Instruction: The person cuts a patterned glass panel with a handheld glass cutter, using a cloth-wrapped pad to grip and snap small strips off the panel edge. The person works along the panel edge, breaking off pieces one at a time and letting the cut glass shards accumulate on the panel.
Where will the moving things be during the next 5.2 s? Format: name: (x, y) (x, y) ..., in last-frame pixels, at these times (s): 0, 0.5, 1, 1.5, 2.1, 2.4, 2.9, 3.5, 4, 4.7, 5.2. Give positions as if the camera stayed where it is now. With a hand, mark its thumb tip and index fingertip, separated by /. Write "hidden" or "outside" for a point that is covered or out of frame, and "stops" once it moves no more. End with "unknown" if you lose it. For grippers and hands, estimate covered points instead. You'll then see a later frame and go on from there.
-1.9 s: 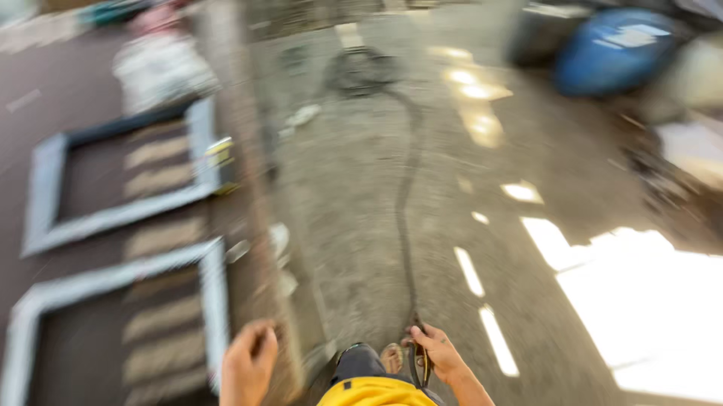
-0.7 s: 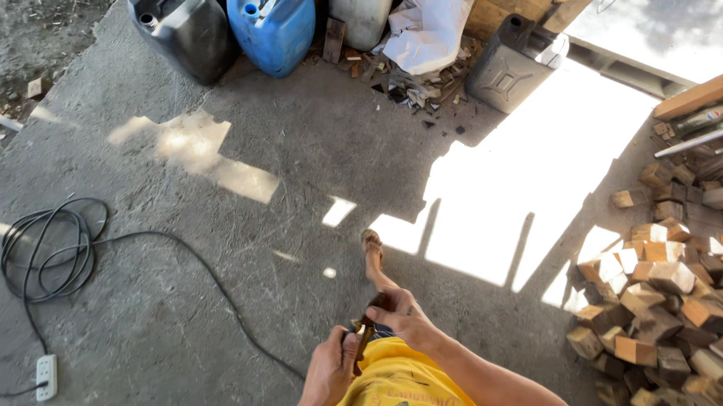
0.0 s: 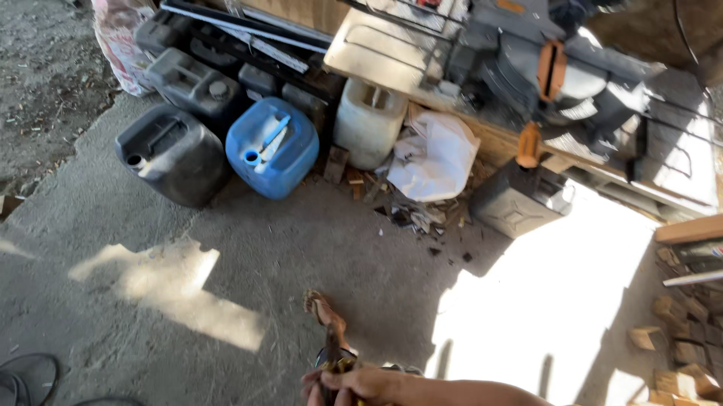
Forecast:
pliers with black and yellow handles: (334, 361) (371, 237) (369, 199) (362, 206) (351, 216) (346, 220) (284, 284) (195, 323) outside outside outside
small yellow cardboard box: hidden hidden hidden hidden (362, 196) (338, 219) (279, 301) (163, 399) outside outside outside
left hand: (344, 357)/(336, 347) (335, 297)/(317, 289) (319, 267)/(301, 278) (291, 284)/(285, 298) (302, 283)/(293, 295) (307, 300)/(300, 312) (285, 317)/(279, 324) (160, 397)/outside outside outside outside
right hand: (326, 377)/(309, 381) (355, 237)/(363, 234) (360, 206)/(367, 202) (358, 189)/(362, 185) (355, 187)/(362, 189) (325, 212)/(331, 221) (259, 312)/(265, 304) (169, 351)/(180, 333) outside outside outside

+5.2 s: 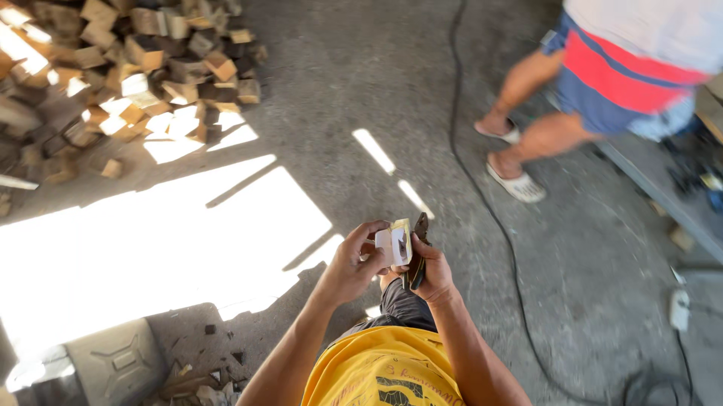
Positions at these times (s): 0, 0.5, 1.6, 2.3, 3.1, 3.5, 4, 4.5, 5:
pliers with black and yellow handles: (418, 250) (397, 86) outside outside outside outside outside outside outside
small yellow cardboard box: (394, 242) (362, 118) outside outside outside outside outside stops
left hand: (383, 251)/(387, 226) (358, 107)/(351, 91) outside outside outside outside outside outside outside
right hand: (414, 228)/(397, 229) (377, 107)/(379, 88) outside outside outside outside outside outside outside

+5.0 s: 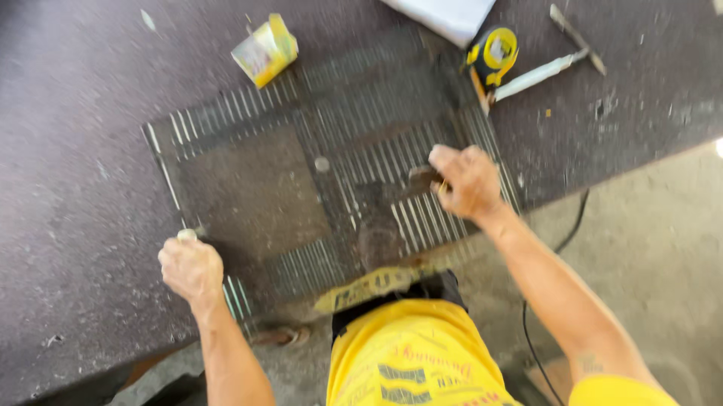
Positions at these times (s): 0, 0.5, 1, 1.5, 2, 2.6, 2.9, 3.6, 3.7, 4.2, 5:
pliers with black and yellow handles: (428, 177) (503, 244) (462, 307) (430, 332) (359, 354) (354, 364) (350, 359) (291, 388) (289, 384) (295, 386) (285, 377)
torn yellow and white cardboard pad: (188, 236) (289, 245) (418, 312) (389, 330) (311, 355) (309, 362) (302, 373) (236, 367) (237, 357) (267, 342) (270, 346)
rectangular glass panel: (333, 175) (345, 172) (280, 223) stops
left hand: (183, 231)/(181, 242) (293, 254)/(291, 243) (416, 312)/(412, 300) (381, 331)/(379, 317) (298, 351)/(308, 345) (289, 368)/(313, 350) (253, 399)/(289, 378) (241, 360)/(241, 352) (241, 348)/(240, 341) (258, 350)/(263, 340) (256, 364)/(261, 357)
right hand: (434, 184)/(432, 157) (479, 250)/(495, 240) (428, 311)/(442, 301) (403, 322)/(411, 320) (332, 352)/(344, 345) (313, 363)/(331, 350) (318, 365)/(337, 346) (274, 397)/(300, 371) (278, 396)/(302, 388) (279, 397)/outside (269, 390)/(284, 386)

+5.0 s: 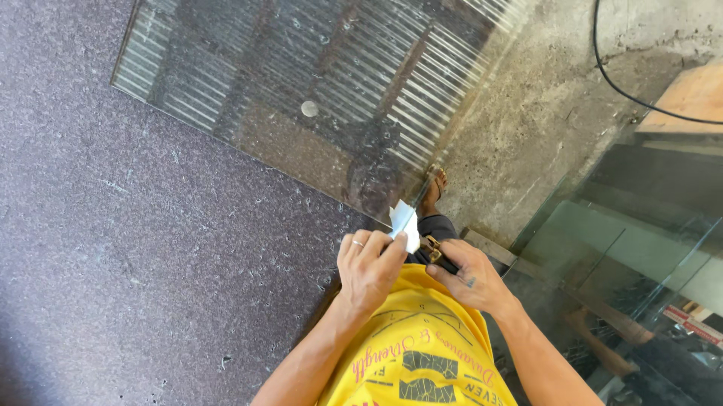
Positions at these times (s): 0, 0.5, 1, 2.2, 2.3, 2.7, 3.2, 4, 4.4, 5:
pliers with black and yellow handles: (434, 253) (439, 255) (436, 252) (432, 257) (448, 271) (426, 195) (468, 270) (433, 239) (432, 237) (424, 221)
torn yellow and white cardboard pad: (403, 226) (400, 224) (400, 224) (398, 231) (413, 241) (376, 162) (418, 244) (397, 212) (396, 210) (391, 196)
left hand: (403, 251)/(404, 238) (399, 244)/(390, 245) (394, 238)/(385, 245) (394, 249)/(383, 252) (406, 256)/(396, 257) (371, 175)/(369, 183) (414, 252)/(405, 251) (390, 221)/(381, 228) (390, 219)/(382, 224) (382, 204)/(373, 204)
right hand: (429, 271)/(439, 260) (436, 276)/(450, 267) (433, 266)/(448, 243) (435, 271)/(445, 264) (448, 283)/(456, 265) (426, 224)/(445, 218) (463, 285)/(468, 279) (430, 259)/(444, 254) (428, 256)/(444, 251) (426, 231)/(438, 226)

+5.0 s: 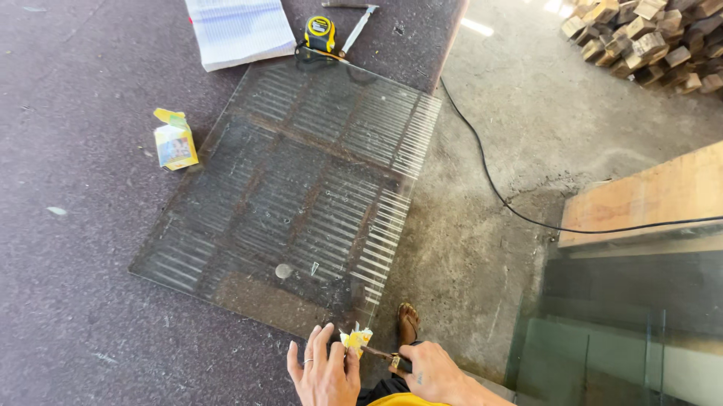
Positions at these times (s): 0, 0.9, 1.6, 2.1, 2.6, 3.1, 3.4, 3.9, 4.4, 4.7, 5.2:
pliers with black and yellow handles: (391, 360) (433, 360) (453, 362) (400, 358) (402, 356) (401, 356) (402, 356) (428, 342) (437, 365) (406, 346) (407, 348)
torn yellow and white cardboard pad: (356, 339) (387, 335) (366, 347) (364, 333) (364, 333) (362, 333) (363, 333) (382, 320) (383, 332) (366, 326) (366, 325)
left hand: (349, 349)/(342, 351) (378, 353)/(371, 354) (360, 360)/(353, 362) (362, 343)/(353, 348) (361, 343)/(353, 348) (363, 345)/(351, 347) (364, 347)/(355, 347) (376, 337)/(371, 332) (381, 348)/(373, 351) (365, 339)/(356, 345) (364, 336)/(356, 340)
right hand: (395, 370)/(405, 363) (426, 378)/(436, 356) (449, 378)/(455, 380) (401, 379)/(414, 376) (400, 375)/(419, 372) (402, 369)/(410, 363) (401, 366)/(408, 359) (431, 362)/(442, 352) (443, 379)/(456, 384) (410, 361)/(427, 365) (404, 362)/(413, 353)

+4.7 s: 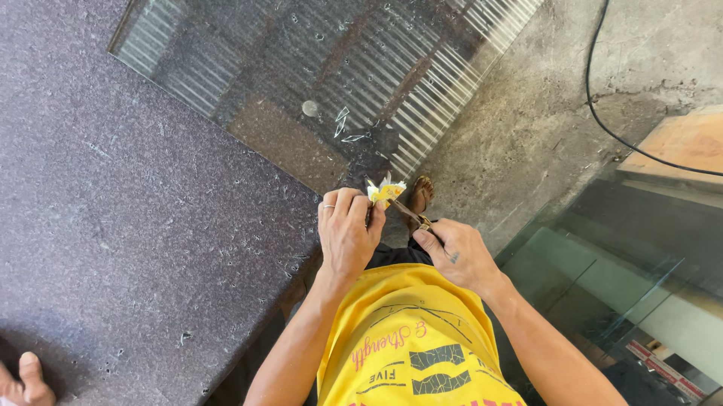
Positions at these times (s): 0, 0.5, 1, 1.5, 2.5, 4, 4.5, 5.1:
pliers with black and yellow handles: (420, 221) (421, 223) (420, 221) (437, 177) (431, 215) (443, 187) (400, 217) (362, 267)
torn yellow and white cardboard pad: (385, 192) (386, 190) (385, 191) (385, 142) (389, 182) (394, 150) (343, 145) (338, 207)
left hand: (381, 203)/(369, 207) (380, 200)/(371, 202) (380, 201)/(369, 203) (379, 155)/(376, 156) (385, 192)/(373, 199) (389, 164)/(388, 160) (328, 164)/(335, 150) (310, 213)/(323, 204)
right hand: (420, 236)/(435, 244) (413, 235)/(425, 229) (420, 230)/(419, 223) (436, 204)/(459, 202) (423, 229)/(444, 230) (438, 209)/(459, 205) (417, 244)/(406, 236) (357, 288)/(344, 278)

